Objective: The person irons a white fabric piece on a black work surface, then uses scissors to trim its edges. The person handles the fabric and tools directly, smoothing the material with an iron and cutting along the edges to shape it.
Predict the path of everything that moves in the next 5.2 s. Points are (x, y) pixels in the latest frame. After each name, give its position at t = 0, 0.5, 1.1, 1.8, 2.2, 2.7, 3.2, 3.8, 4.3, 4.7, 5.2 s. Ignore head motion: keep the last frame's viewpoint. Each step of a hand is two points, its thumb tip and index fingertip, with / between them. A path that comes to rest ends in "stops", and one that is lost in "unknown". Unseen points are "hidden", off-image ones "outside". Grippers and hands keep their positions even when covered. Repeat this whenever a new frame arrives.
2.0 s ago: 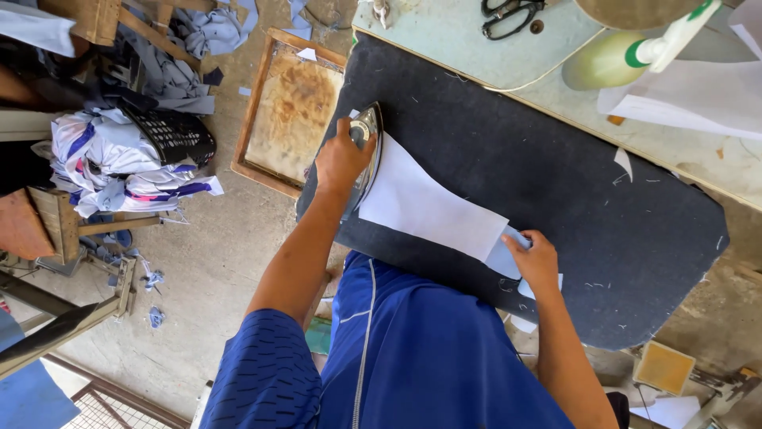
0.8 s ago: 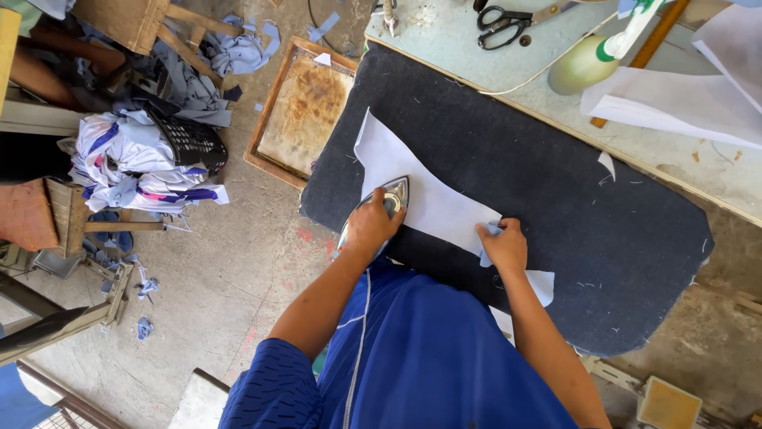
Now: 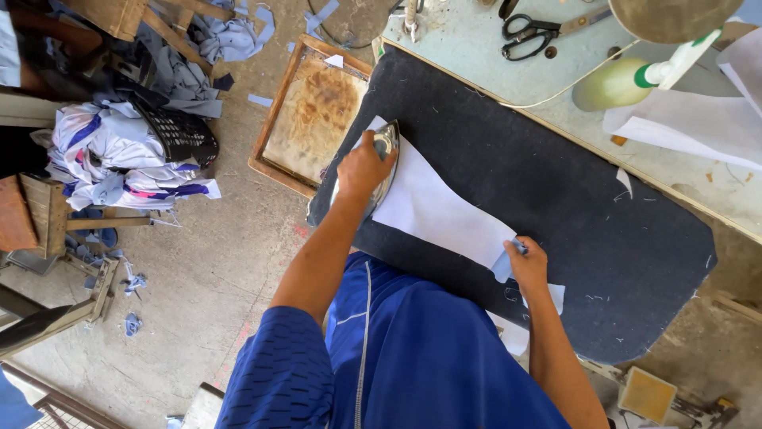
blue and silver clothes iron: (375, 167) (337, 132) (319, 138) (312, 152) (314, 153) (306, 160) stops
pale blue-white fabric piece: (443, 214) (440, 214) (458, 207) (499, 191) (465, 205) (459, 209) (458, 212) (438, 206) (446, 210) (447, 212) (446, 202)
left hand: (398, 155)/(375, 140) (347, 97)/(320, 85) (332, 114)/(309, 99) (327, 124)/(308, 108) (331, 121)/(316, 109) (295, 106)/(301, 102) (436, 138)/(423, 131) (365, 161)/(347, 152) (405, 228)/(404, 211) (354, 170)/(348, 161) (361, 217)/(366, 202)
right hand: (505, 243)/(507, 243) (500, 244)/(515, 240) (545, 246)/(548, 241) (504, 259)/(501, 242) (439, 279)/(437, 269) (429, 291)/(441, 274) (490, 282)/(514, 276) (540, 299)/(551, 293) (546, 315)/(557, 310) (530, 285)/(542, 280) (511, 94)/(514, 91)

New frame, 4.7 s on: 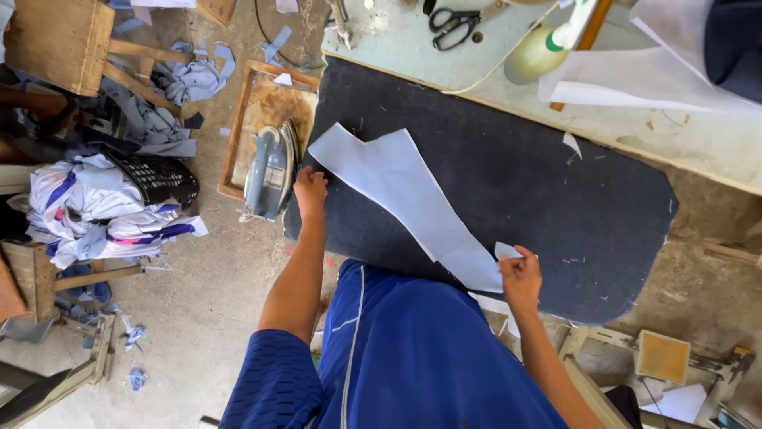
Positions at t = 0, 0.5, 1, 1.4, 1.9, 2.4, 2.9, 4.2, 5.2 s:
pale blue-white fabric piece: (414, 200) (410, 190) (410, 190) (410, 190) (410, 190) (410, 190) (417, 194) (411, 185) (410, 179)
black-handled scissors: (464, 23) (464, 23) (453, 32) (472, 25) (471, 279) (477, 305) (469, 296) (449, 269) (437, 260)
left hand: (317, 174)/(311, 167) (326, 215)/(329, 200) (260, 331)/(254, 326) (255, 291)/(256, 286) (368, 283)/(368, 274) (418, 260)/(418, 253) (428, 253)/(429, 254) (428, 255)/(431, 256) (417, 239)/(418, 240)
right hand: (503, 255)/(515, 248) (446, 74)/(449, 71) (455, 18)/(496, 5) (456, 36)/(493, 22) (463, 293)/(459, 287) (482, 332)/(479, 321) (473, 318)/(468, 305) (454, 294)/(453, 284) (442, 284)/(441, 278)

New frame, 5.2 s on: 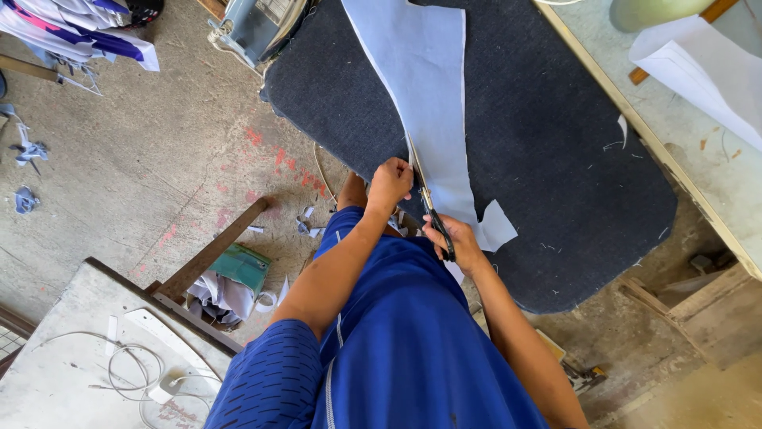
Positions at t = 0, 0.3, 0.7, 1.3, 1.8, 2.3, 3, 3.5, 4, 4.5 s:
black-handled scissors: (429, 200) (428, 192) (426, 176) (425, 143) (417, 119) (408, 98) (388, 69) (395, 91) (498, 239) (489, 223)
thin white trimmed fabric strip: hidden hidden (406, 141) (404, 132) (399, 122) (394, 111) (386, 94) (371, 107) (348, 96) (348, 96)
left hand: (410, 171)/(410, 172) (409, 172)/(410, 173) (409, 173)/(411, 174) (412, 175)/(411, 177) (409, 173)/(411, 174) (410, 174)/(411, 175) (412, 176)/(411, 178) (381, 190)/(384, 194) (421, 208)/(424, 190) (451, 177)/(458, 147)
right hand: (423, 227)/(423, 221) (423, 219)/(426, 211) (425, 200)/(424, 197) (426, 173)/(427, 167) (420, 152)/(423, 147) (408, 128)/(412, 125) (387, 101)/(393, 98) (396, 126)/(400, 124) (489, 272)/(491, 261) (484, 254)/(483, 243)

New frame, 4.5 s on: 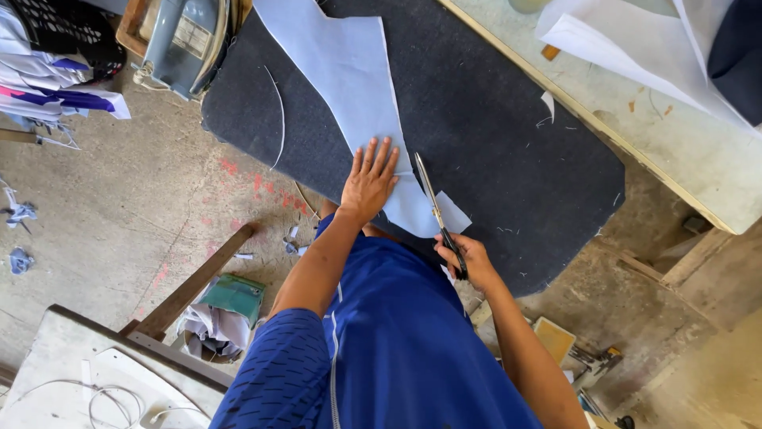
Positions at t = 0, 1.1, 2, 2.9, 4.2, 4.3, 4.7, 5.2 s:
pale blue-white fabric piece: (363, 107) (362, 105) (358, 97) (359, 97) (345, 139) (346, 140) (347, 136) (339, 112)
black-handled scissors: (439, 217) (412, 186) (402, 158) (400, 141) (417, 134) (417, 129) (433, 129) (467, 172)
left hand: (397, 178)/(398, 148) (391, 184)/(398, 158) (382, 189)/(395, 166) (375, 204)/(389, 182) (356, 147)/(363, 115) (356, 148)/(362, 116) (322, 100)/(310, 74) (300, 8)/(300, 12)
right hand: (438, 248)/(437, 238) (402, 208)/(407, 200) (386, 177)/(396, 172) (383, 159)/(393, 155) (431, 160)/(423, 160) (434, 155)/(426, 155) (445, 157)/(436, 154) (471, 200)/(457, 193)

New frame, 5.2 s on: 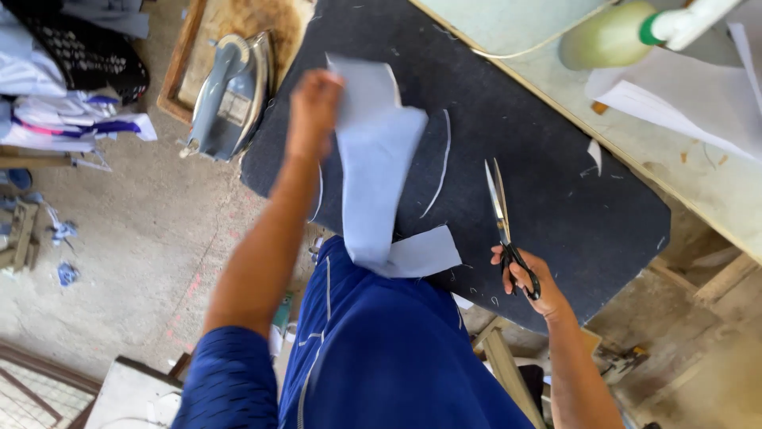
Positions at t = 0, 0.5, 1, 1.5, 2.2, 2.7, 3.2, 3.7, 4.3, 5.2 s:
pale blue-white fabric piece: (375, 173) (492, 147) (478, 162) (514, 167) (479, 180) (479, 180) (474, 179) (474, 181) (475, 181) (480, 177)
black-handled scissors: (505, 231) (481, 320) (520, 360) (537, 348) (514, 341) (513, 340) (506, 325) (503, 316) (503, 306) (497, 307)
left hand: (338, 81)/(338, 84) (550, 269)/(547, 263) (553, 247)/(551, 258) (529, 260)/(557, 235) (462, 269)/(464, 257) (482, 270)/(476, 259) (483, 268)/(480, 269) (481, 270)/(481, 271) (480, 271)/(481, 272) (461, 201)/(479, 187)
right hand: (510, 263)/(494, 250) (467, 315)/(459, 301) (516, 393)/(508, 371) (532, 379)/(527, 360) (513, 372)/(505, 353) (514, 369)/(507, 352) (507, 356)/(501, 340) (502, 348)/(499, 329) (502, 340)/(502, 323) (493, 340)/(494, 325)

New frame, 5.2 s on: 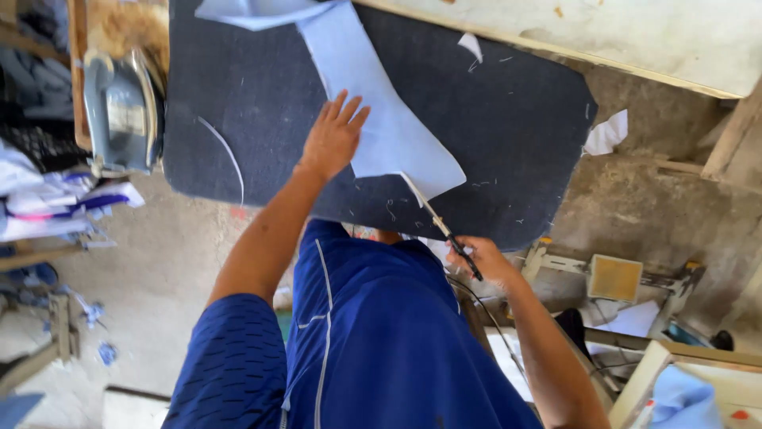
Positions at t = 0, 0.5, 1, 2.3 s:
pale blue-white fabric piece: (369, 101) (332, 135) (330, 138) (322, 145)
black-handled scissors: (442, 226) (406, 248) (380, 242) (373, 240)
left hand: (358, 130)/(367, 110) (329, 170)/(334, 144) (351, 165)/(369, 146) (360, 190)/(357, 185)
right hand: (446, 259)/(446, 246) (396, 276)/(398, 266) (364, 265)/(365, 257) (356, 263)/(357, 255)

